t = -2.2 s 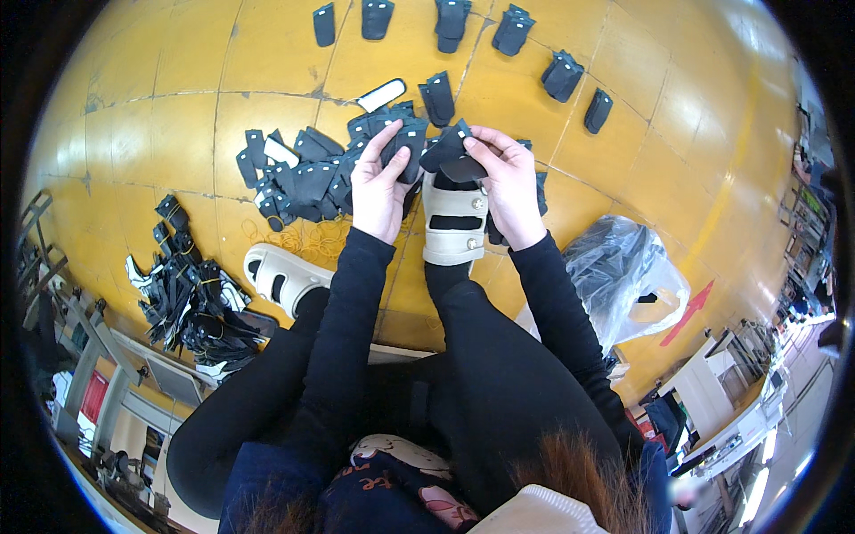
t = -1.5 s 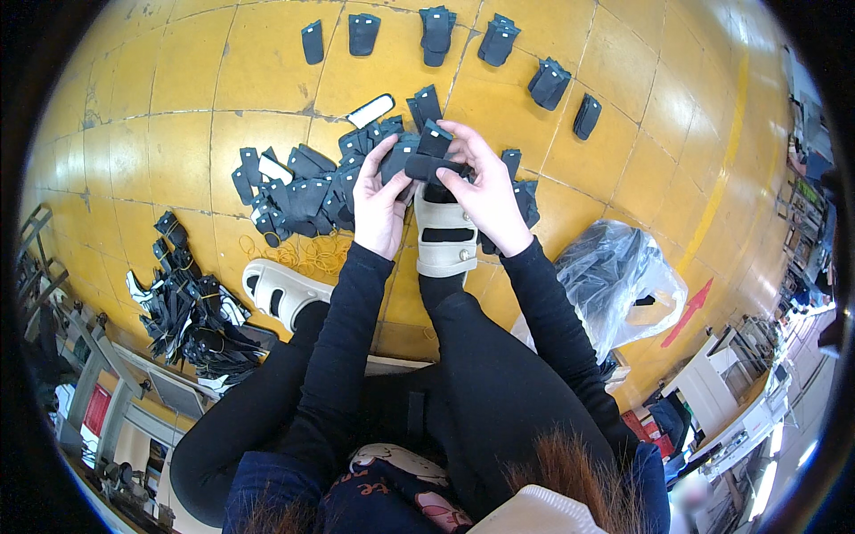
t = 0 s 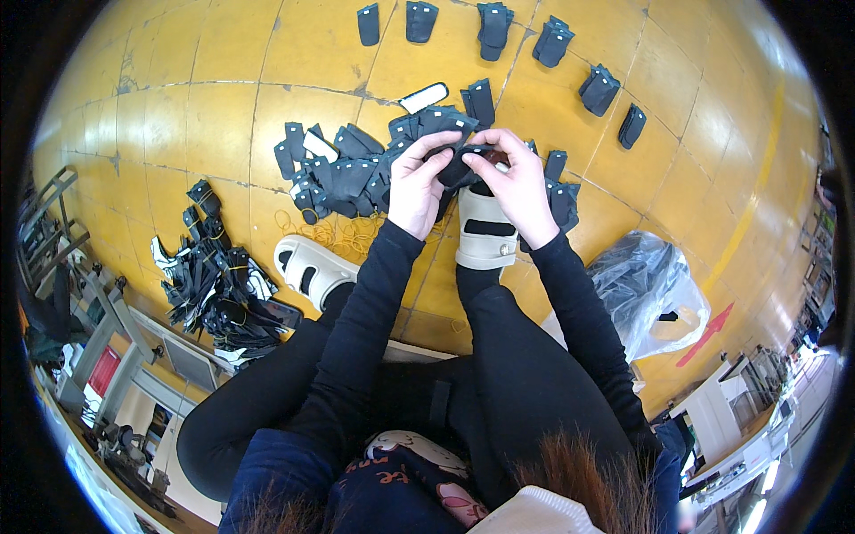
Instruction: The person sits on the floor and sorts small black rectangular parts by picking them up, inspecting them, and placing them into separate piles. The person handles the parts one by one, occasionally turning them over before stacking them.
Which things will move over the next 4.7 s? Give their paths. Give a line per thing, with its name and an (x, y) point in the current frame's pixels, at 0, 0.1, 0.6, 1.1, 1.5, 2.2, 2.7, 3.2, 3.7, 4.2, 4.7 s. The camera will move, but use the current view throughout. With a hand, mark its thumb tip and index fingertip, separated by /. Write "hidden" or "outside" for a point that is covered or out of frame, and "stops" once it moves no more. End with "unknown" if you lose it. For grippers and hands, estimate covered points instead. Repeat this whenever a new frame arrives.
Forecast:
stack of narrow black parts: (468, 163) (468, 164) (473, 155) (482, 152) (513, 138) (523, 145) (498, 175) (563, 165) (552, 169) stops
stack of wide black parts: (444, 127) (448, 133) (440, 133) (450, 137) (428, 150) (409, 179) stops
left hand: (443, 151)/(452, 130) (439, 144)/(439, 115) (448, 150)/(418, 105) (437, 141)/(448, 124) (417, 151)/(424, 147) (464, 185)/(464, 165) (480, 180)/(481, 170) (371, 144)/(365, 136) (385, 152)/(389, 145) (342, 155)/(363, 158) (398, 146)/(398, 126)
right hand: (470, 160)/(474, 139) (474, 158)/(477, 144) (484, 149)/(485, 130) (495, 147)/(494, 135) (529, 134)/(527, 123) (539, 141)/(535, 133) (504, 167)/(499, 160) (561, 156)/(559, 147) (548, 159)/(552, 153) stops

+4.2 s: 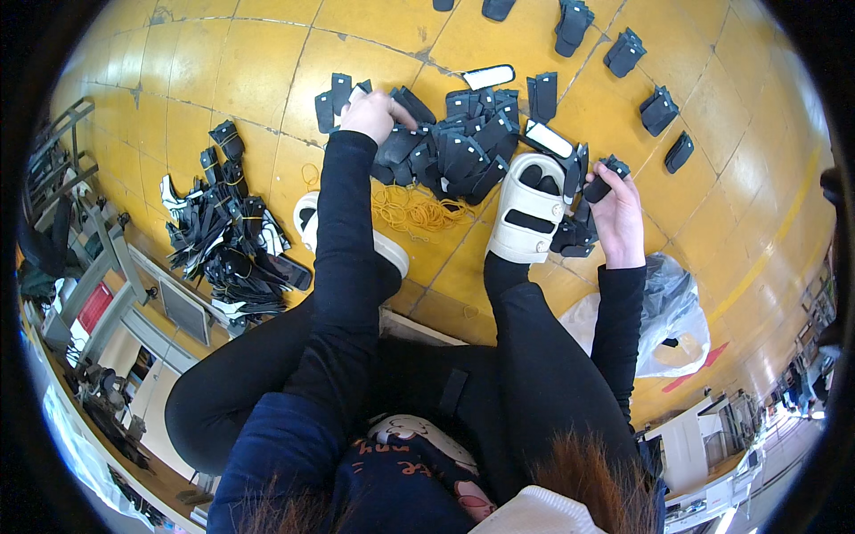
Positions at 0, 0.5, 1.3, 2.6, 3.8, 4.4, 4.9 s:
stack of narrow black parts: (605, 179) (602, 179) (636, 227) (613, 209) (578, 186) (580, 202) (593, 206)
black part with white backing: (549, 139) (549, 139) (549, 139) (557, 160) (534, 116) stops
narrow black strip with white backing: hidden hidden (586, 164) (586, 164) (586, 164) (574, 164) (563, 164)
left hand: (386, 118)/(407, 125) (449, 119)/(451, 98) (444, 113)/(448, 93) (535, 168)/(533, 152) (519, 128)/(521, 107) (573, 200)/(571, 190) (583, 201)/(582, 191)
right hand: (604, 167)/(609, 162) (601, 166)/(605, 159) (634, 209)/(638, 206) (605, 205)/(604, 195) (559, 177)/(574, 181) (564, 207)/(561, 197) (569, 208)/(574, 198)

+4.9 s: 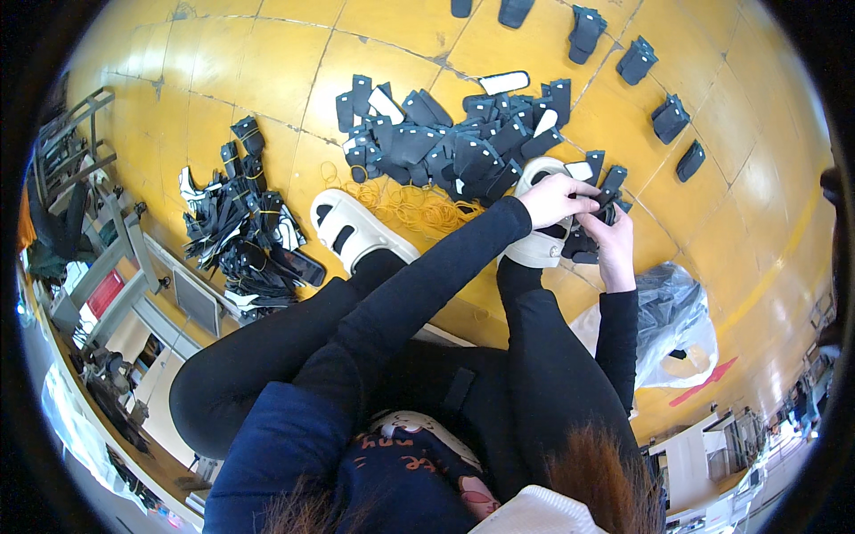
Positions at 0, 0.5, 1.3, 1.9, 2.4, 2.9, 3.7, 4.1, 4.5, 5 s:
stack of narrow black parts: (605, 214) (621, 208) (602, 217) (633, 223) (645, 212) (562, 168) (486, 211) (500, 202) stops
narrow black strip with white backing: (577, 171) (568, 153) stops
narrow black part: hidden hidden hidden hidden hidden hidden hidden hidden (352, 149) (334, 144)
left hand: (595, 208)/(595, 198) (586, 190)/(581, 175) (583, 180)/(585, 185) (585, 191)/(575, 193) (391, 211)/(401, 205) (396, 121)/(386, 113) (452, 196)/(452, 193) (375, 164)/(364, 154) (361, 155)/(351, 148) (377, 147)/(363, 137)
right hand: (582, 215)/(587, 205) (601, 203)/(608, 203) (581, 211)/(603, 194) (651, 215)/(643, 207) (660, 197)/(653, 195) (537, 165)/(539, 158) (473, 222)/(470, 198) (485, 207)/(483, 193) stops

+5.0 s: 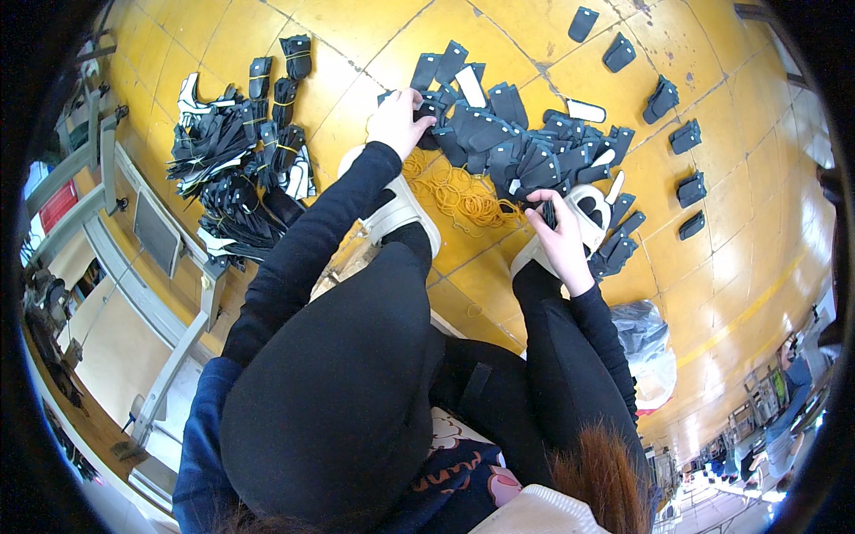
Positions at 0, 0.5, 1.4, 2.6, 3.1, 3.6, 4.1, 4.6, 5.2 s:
stack of narrow black parts: (548, 214) (549, 211) (574, 203) (572, 211) (562, 241) (570, 234) stops
wide black part: hidden hidden hidden hidden (487, 131) (487, 137) (390, 84) stops
narrow black part: (390, 99) (414, 107) (402, 120) stops
left hand: (431, 118)/(419, 103) (430, 117)/(418, 109) (482, 180)/(481, 164) (419, 125)/(425, 87) (476, 141)/(474, 104) (478, 145)/(462, 133) (393, 98)/(375, 91) (467, 134)/(450, 111) (431, 107)/(414, 94)
right hand: (529, 214)/(532, 201) (531, 210)/(533, 197) (559, 191)/(561, 191) (543, 213)/(555, 189) (550, 234)/(556, 224) (555, 229)/(560, 217) stops

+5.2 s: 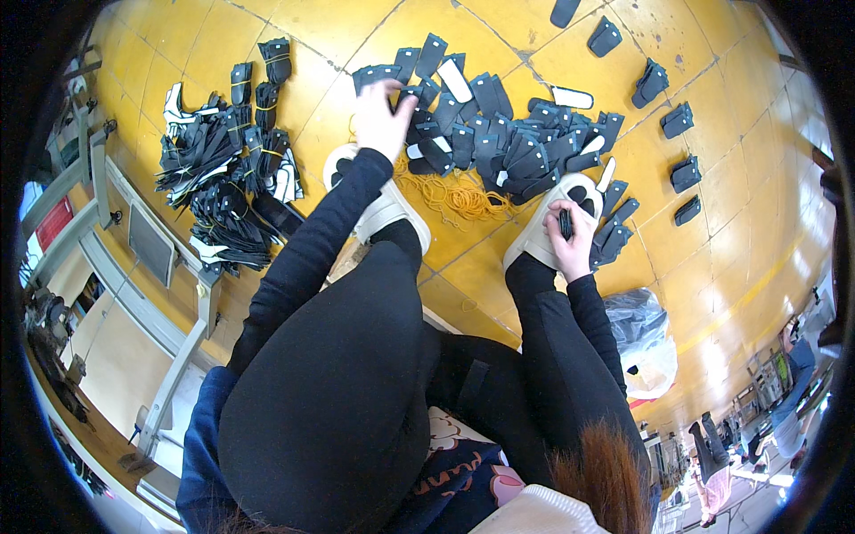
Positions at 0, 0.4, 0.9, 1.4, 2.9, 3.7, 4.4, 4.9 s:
stack of narrow black parts: (565, 223) (550, 205) (556, 199) (585, 185) (566, 194) (559, 212) stops
left hand: (414, 102)/(397, 90) (405, 98)/(396, 98) (475, 175)/(481, 167) (477, 185)/(485, 179) (479, 149)/(490, 134) (442, 136)/(444, 122) (425, 112)/(418, 88) (424, 110)/(417, 96)
right hand: (551, 217)/(552, 209) (534, 206)/(533, 197) (538, 199)/(532, 186) (569, 186)/(566, 162) (549, 196)/(543, 183) (554, 215)/(554, 194) stops

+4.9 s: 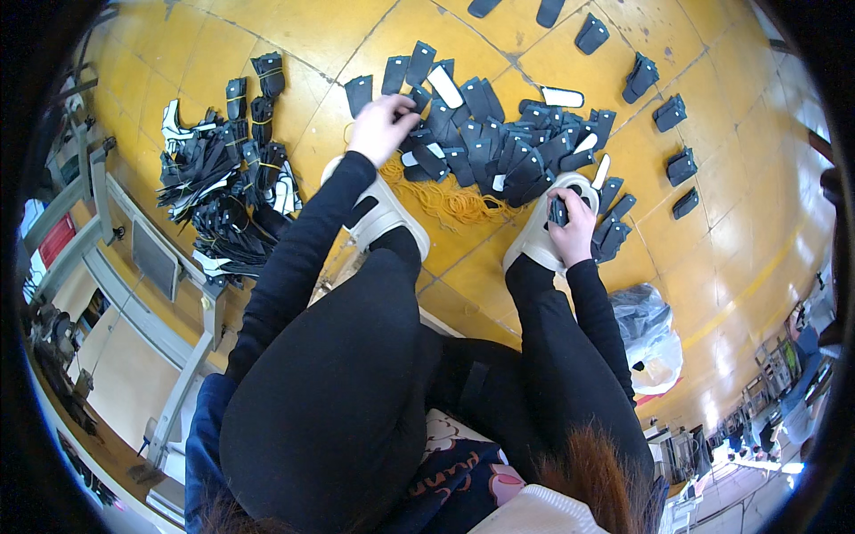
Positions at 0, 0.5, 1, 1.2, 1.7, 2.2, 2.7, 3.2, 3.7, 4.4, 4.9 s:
stack of narrow black parts: (558, 211) (555, 211) (502, 157) (503, 158) (492, 168) (492, 166) (495, 169) (500, 168) (493, 206) (566, 214) (572, 216)
small stack of wide black parts: hidden hidden (451, 123) (451, 127) (451, 119) (462, 126) (465, 143) (458, 129) (430, 106) (382, 9) hidden
left hand: (415, 117)/(407, 104) (435, 134)/(427, 121) (454, 137)/(452, 116) (455, 137)/(450, 128) (454, 130)/(455, 123) (476, 143)/(479, 128) (474, 157)/(470, 144) (468, 136)/(469, 127) (444, 106)/(449, 103) outside outside
right hand: (553, 219)/(554, 196) (550, 208)/(550, 193) (502, 165)/(499, 138) (500, 169)/(497, 143) (494, 181)/(488, 158) (490, 176)/(487, 151) (489, 177)/(485, 157) (501, 180)/(491, 156) (488, 213)/(477, 193) (554, 202)/(552, 198) (556, 204)/(555, 201)

